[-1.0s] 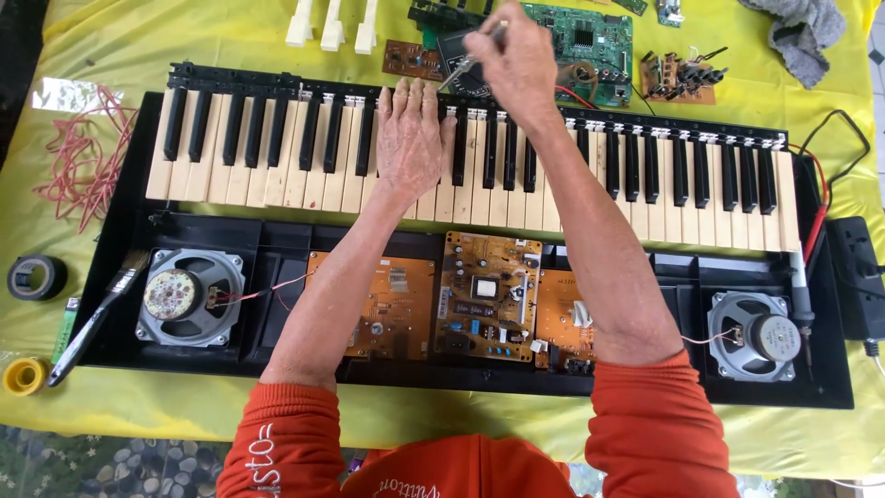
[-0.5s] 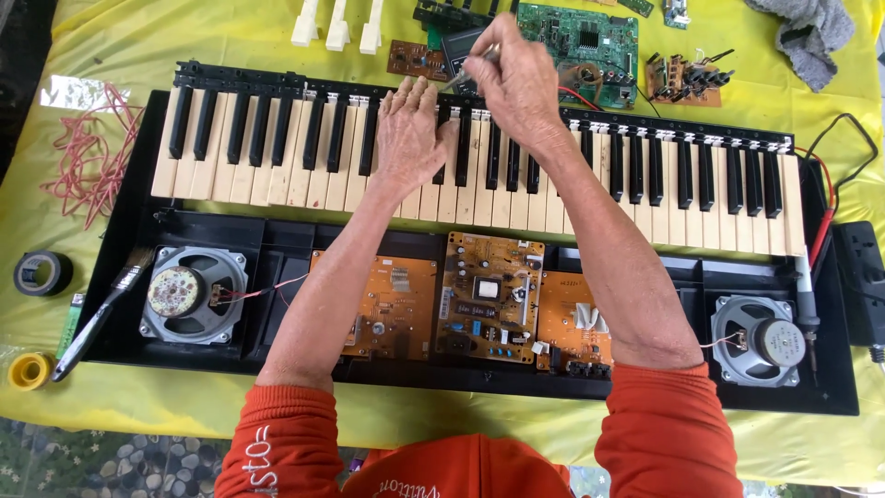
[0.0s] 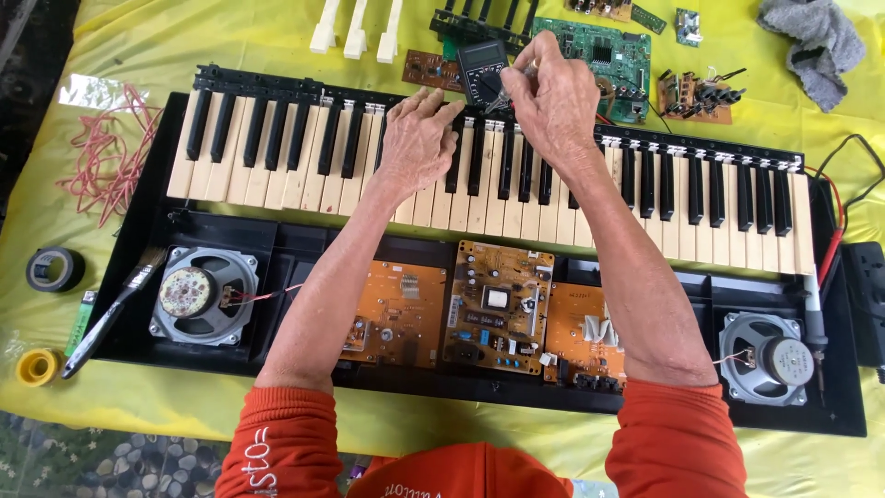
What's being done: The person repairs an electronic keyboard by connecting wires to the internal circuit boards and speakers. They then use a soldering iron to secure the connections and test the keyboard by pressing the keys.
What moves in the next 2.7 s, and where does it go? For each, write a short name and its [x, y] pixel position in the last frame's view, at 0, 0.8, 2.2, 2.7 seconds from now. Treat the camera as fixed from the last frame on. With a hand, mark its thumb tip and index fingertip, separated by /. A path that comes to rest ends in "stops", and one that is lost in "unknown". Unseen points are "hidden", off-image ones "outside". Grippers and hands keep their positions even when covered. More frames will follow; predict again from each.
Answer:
small screwdriver: [509, 90] [497, 89] [506, 50] [488, 51]
left hand: [445, 131]/[461, 102] [458, 125]/[473, 99] [490, 86]/[497, 82] [507, 87]/[495, 79]
right hand: [519, 67]/[525, 71] [490, 85]/[504, 83] [499, 49]/[521, 47] [477, 52]/[488, 51]

